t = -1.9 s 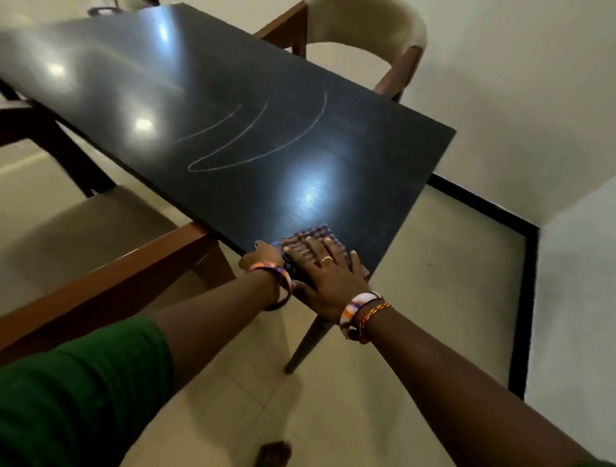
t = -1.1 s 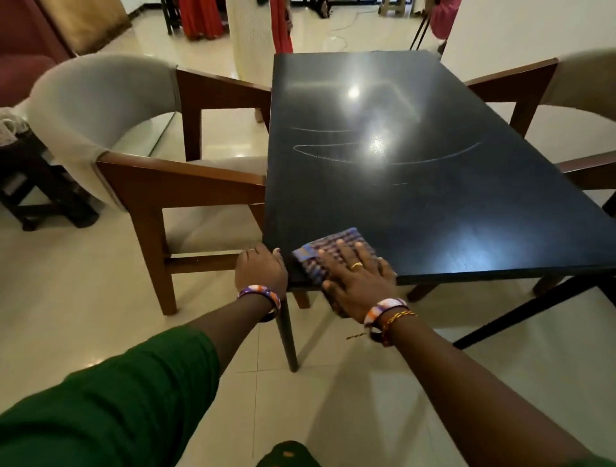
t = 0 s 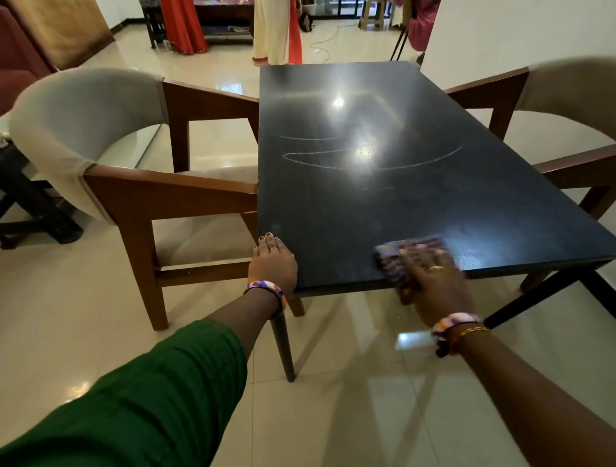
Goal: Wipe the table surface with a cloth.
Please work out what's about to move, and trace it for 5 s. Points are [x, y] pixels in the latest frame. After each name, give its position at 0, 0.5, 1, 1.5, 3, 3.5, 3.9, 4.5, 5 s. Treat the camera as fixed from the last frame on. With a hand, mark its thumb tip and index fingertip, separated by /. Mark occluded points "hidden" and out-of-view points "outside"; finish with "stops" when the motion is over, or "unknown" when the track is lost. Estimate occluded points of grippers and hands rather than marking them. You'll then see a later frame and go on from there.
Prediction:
checkered cloth: [406, 258] [444, 259] [287, 272] [355, 234] [412, 190] [481, 163] [442, 155] [412, 156] [431, 147]
left hand: [288, 252]/[275, 233] [274, 250]/[253, 242] [247, 243]/[272, 270] [252, 243]/[263, 266] [375, 188]/[375, 179] [402, 170]/[393, 166] stops
right hand: [408, 291]/[404, 251] [448, 295]/[444, 257] [292, 294]/[276, 260] [337, 246]/[340, 219] [407, 190]/[411, 175] [461, 160]/[469, 149] [445, 152]/[444, 140] [416, 149]/[410, 137] [426, 146]/[425, 134]

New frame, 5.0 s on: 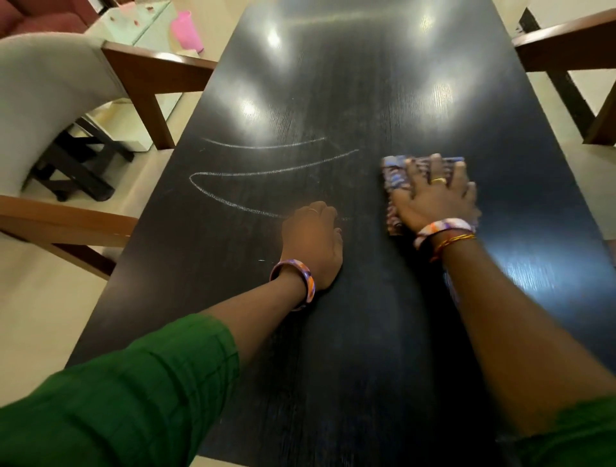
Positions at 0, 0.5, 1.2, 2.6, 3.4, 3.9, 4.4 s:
checkered cloth: [412, 185] [469, 195] [225, 228] [178, 194] [211, 138] [202, 152] [297, 165]
left hand: [335, 229]/[332, 214] [334, 229]/[333, 212] [197, 205]/[201, 190] [145, 210]/[153, 212] [150, 208]/[156, 209] [158, 207]/[152, 186] [176, 210]/[188, 182]
right hand: [399, 185]/[412, 157] [445, 198]/[471, 170] [206, 239]/[212, 206] [172, 197]/[175, 169] [195, 141]/[209, 120] [199, 151]/[208, 130] [274, 165]/[298, 155]

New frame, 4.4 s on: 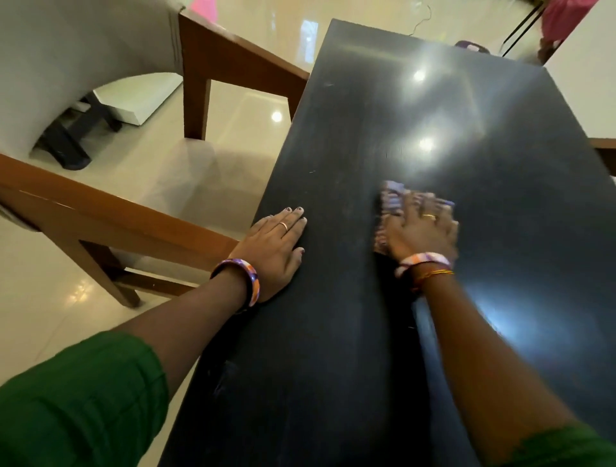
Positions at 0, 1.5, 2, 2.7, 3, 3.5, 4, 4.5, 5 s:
checkered cloth: [404, 212] [445, 289] [449, 179] outside outside outside outside outside outside
left hand: [302, 246]/[306, 210] [300, 243]/[296, 214] [399, 218]/[387, 194] [548, 292]/[536, 259] [575, 398]/[564, 349] outside outside outside outside
right hand: [385, 208]/[400, 199] [414, 287]/[442, 254] [442, 178]/[449, 158] outside outside outside outside outside outside

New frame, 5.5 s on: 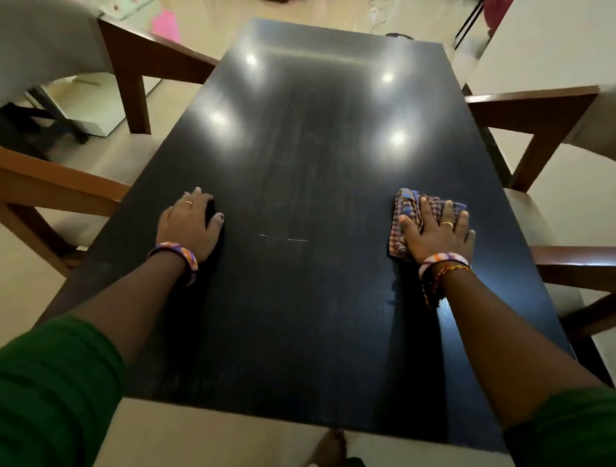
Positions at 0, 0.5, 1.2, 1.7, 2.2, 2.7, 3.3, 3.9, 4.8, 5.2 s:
checkered cloth: [418, 220] [301, 140] [313, 192] [81, 248] [64, 375] [139, 368] [320, 390] [535, 412] [583, 386] outside
left hand: [215, 212]/[203, 195] [203, 189]/[194, 173] [175, 208]/[183, 185] [21, 308]/[36, 299] outside [27, 380]/[39, 326] [237, 324]/[259, 282] [400, 347]/[395, 298] [507, 311]/[479, 292] outside
right hand: [402, 214]/[422, 195] [285, 142]/[305, 124] [290, 195]/[317, 179] [65, 256]/[79, 223] [72, 410]/[83, 351] [127, 418]/[140, 363] [306, 428]/[328, 367] [549, 435]/[555, 365] outside/[567, 334] outside

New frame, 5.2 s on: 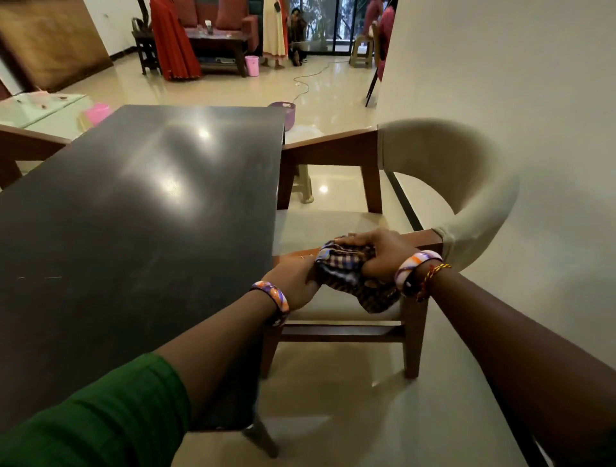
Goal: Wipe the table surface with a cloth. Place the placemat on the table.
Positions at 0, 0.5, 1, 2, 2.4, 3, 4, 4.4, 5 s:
checkered cloth: [352, 272] [458, 194] [467, 170] [410, 125] [397, 126] [373, 117] [341, 83] [301, 98] [280, 107]
left hand: [328, 272]/[327, 265] [464, 172]/[471, 177] [471, 156]/[469, 160] [416, 124]/[411, 129] [399, 110]/[395, 122] [371, 98]/[376, 99] [336, 75]/[338, 73] [295, 91]/[293, 95] [273, 101]/[275, 100]
right hand: [364, 263]/[341, 237] [483, 183]/[461, 165] [488, 157]/[477, 134] [422, 110]/[411, 103] [406, 107]/[395, 106] [373, 98]/[371, 105] [348, 74]/[345, 79] [305, 87]/[301, 86] [282, 98]/[278, 100]

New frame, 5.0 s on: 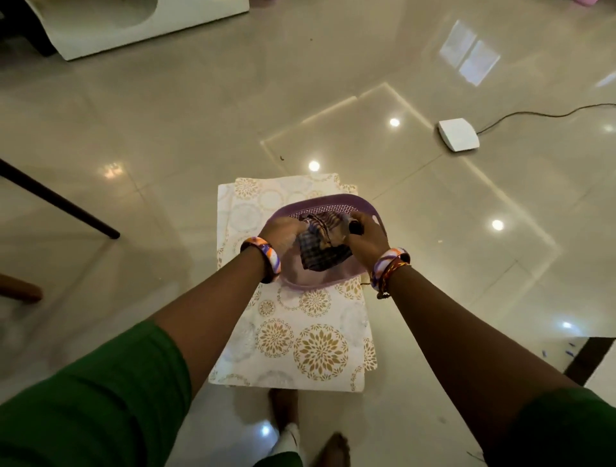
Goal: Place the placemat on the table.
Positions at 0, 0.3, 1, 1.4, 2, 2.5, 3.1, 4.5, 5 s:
stack of white floral placemats: [291, 287] [287, 286] [276, 285] [217, 316] [203, 379] [221, 427] [206, 430] outside outside
purple plastic basket: [325, 241] [325, 241] [320, 239] [302, 233] [305, 266] [356, 336] [356, 336] hidden hidden
left hand: [299, 226]/[305, 229] [224, 278]/[198, 279] [216, 307]/[203, 301] [147, 369]/[128, 371] outside outside outside outside outside
right hand: [343, 232]/[341, 219] [338, 288]/[345, 251] [312, 284]/[298, 279] [308, 275]/[297, 273] [324, 303]/[308, 279] [306, 416]/[322, 387] [343, 384]/[334, 331] outside outside

